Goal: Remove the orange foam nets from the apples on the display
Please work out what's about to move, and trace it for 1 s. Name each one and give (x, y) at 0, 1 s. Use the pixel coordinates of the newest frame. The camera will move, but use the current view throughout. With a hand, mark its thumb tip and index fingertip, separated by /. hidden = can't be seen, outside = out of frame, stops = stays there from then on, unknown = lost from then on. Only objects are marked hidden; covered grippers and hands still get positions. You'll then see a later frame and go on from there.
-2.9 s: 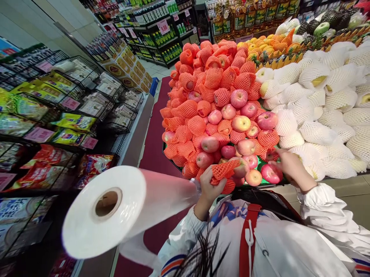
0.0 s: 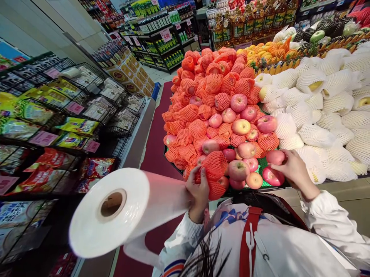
orange foam net: (216, 187) (234, 205)
orange foam net: (214, 165) (249, 196)
left hand: (202, 168)/(203, 167) (240, 191)/(234, 192)
right hand: (268, 164)/(277, 153) (258, 137)/(260, 132)

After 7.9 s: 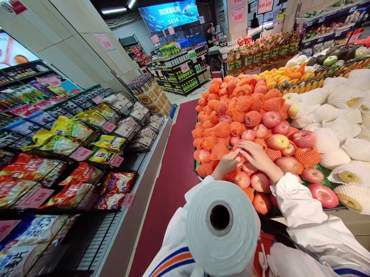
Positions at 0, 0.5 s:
left hand: (241, 162)/(239, 158) (236, 168)/(235, 169)
right hand: (241, 152)/(237, 147) (238, 159)/(240, 145)

